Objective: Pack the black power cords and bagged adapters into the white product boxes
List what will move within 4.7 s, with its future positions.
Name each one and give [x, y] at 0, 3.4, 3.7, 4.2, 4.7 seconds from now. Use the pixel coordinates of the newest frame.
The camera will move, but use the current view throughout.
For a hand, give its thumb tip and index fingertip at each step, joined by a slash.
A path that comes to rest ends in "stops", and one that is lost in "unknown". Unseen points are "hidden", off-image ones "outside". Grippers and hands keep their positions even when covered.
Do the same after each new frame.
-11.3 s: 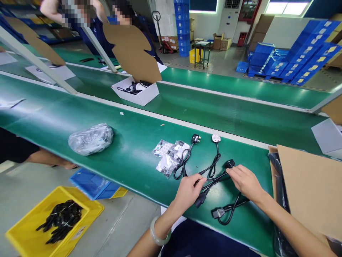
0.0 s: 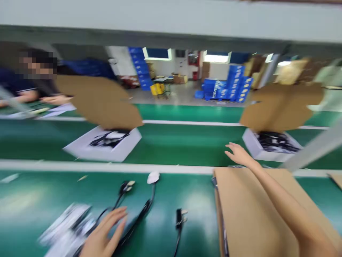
black power cord with black plug: [110, 211] [110, 211] [110, 211] [110, 211] [109, 203]
bagged black adapter: hidden [233, 169] [173, 137] [182, 147] [193, 148]
small clear bag of parts: [72, 220] [166, 132] [173, 132] [181, 132] [181, 132]
left hand: [130, 222]/[131, 217] [174, 148]/[177, 136] [180, 138]/[181, 136] [145, 162]/[143, 160] [106, 208]/[104, 210]
right hand: [227, 152]/[227, 147] [239, 179]/[247, 169] [185, 148]/[185, 139] [196, 149]/[192, 150] unknown

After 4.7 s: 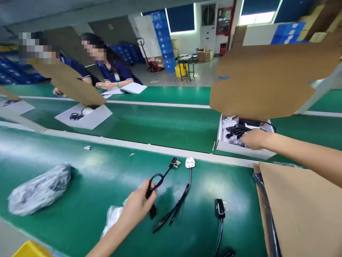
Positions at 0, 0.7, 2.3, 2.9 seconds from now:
black power cord with black plug: [156, 183] [276, 130] [322, 142] hidden
small clear bag of parts: [115, 216] hidden hidden [125, 205]
left hand: [156, 188]/[154, 189] [275, 129]/[275, 126] [223, 166]/[223, 157] [134, 211]/[130, 193]

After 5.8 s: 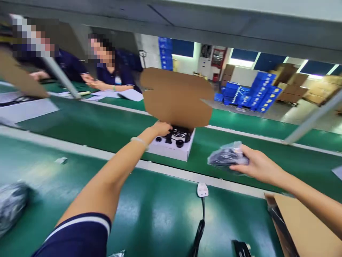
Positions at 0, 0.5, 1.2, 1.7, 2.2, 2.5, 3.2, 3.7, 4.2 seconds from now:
black power cord with white plug: [200, 227] [200, 227] [200, 227] [206, 227] [225, 142] [231, 150] [272, 171] stops
black power cord with black plug: [242, 250] [242, 250] [242, 250] [242, 250] [242, 250] [242, 250] [242, 250] outside outside
bagged black adapter: [228, 156] [174, 142] [233, 159] stops
small clear bag of parts: hidden [176, 133] [256, 157] stops
small clear bag of parts: [118, 254] [118, 254] [118, 254] [118, 254] [118, 254] [118, 254] [118, 254] outside outside
right hand: [232, 169]/[238, 161] [177, 151]/[178, 143] [255, 235]/[248, 228] [230, 234]/[223, 228] [238, 148]/[235, 150] [235, 154]/[237, 151] [264, 196]/[254, 180] outside outside

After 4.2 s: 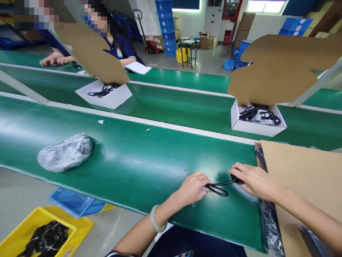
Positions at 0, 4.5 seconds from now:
black power cord with black plug: [219, 187] [129, 125]
left hand: [209, 189]/[212, 185] [140, 135]/[136, 142]
right hand: [239, 179]/[232, 178] [164, 120]/[160, 111]

